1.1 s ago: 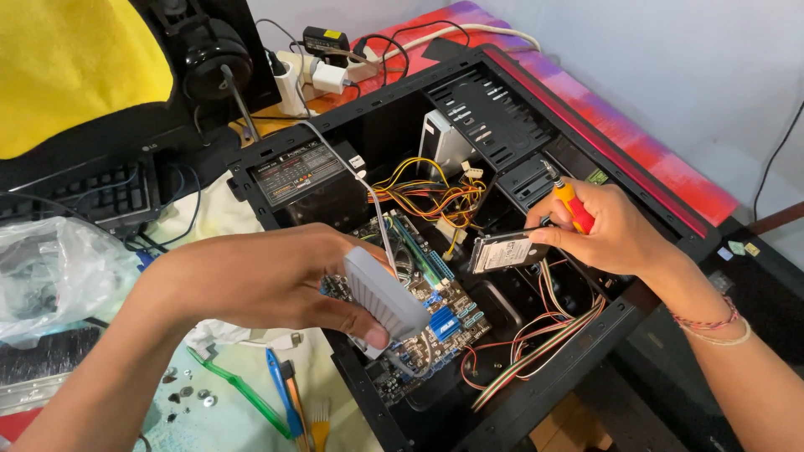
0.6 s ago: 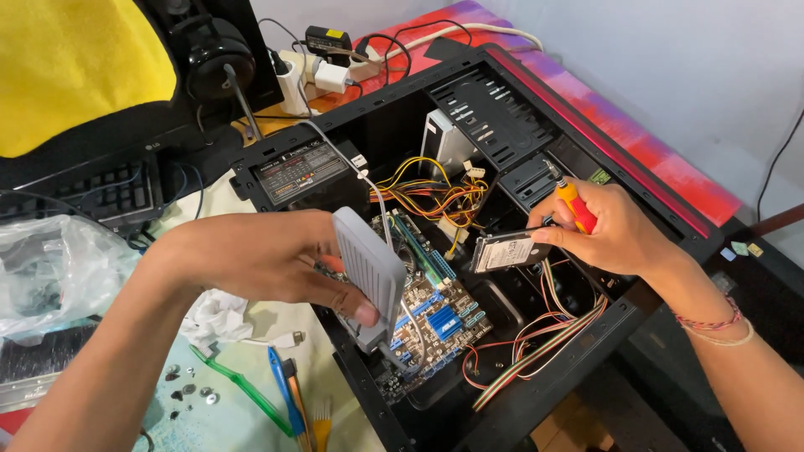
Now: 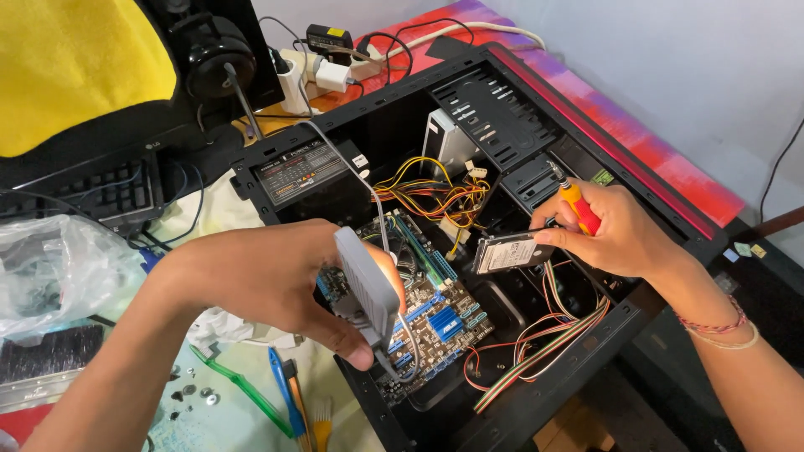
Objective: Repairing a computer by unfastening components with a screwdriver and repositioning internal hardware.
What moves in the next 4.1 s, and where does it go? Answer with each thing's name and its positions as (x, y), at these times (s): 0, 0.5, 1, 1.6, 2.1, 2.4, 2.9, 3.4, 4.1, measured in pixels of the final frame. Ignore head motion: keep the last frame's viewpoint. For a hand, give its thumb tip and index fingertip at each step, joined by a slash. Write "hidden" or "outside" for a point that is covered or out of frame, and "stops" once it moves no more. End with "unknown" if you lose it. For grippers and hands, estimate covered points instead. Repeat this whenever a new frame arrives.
grey LED desk lamp: (368, 286) (344, 262) (329, 233) (323, 232) (393, 239) (397, 244) (405, 219) (369, 137) (366, 168)
left hand: (374, 366)/(364, 356) (355, 336)/(382, 284) (347, 279)/(358, 218) (324, 236)/(259, 123) (403, 218)/(381, 168) (404, 241)/(400, 192) (379, 261)/(421, 202) (289, 228)/(367, 198) (337, 249)/(345, 147)
right hand: (539, 237)/(541, 227) (540, 237)/(580, 232) (540, 238)/(590, 228) stops

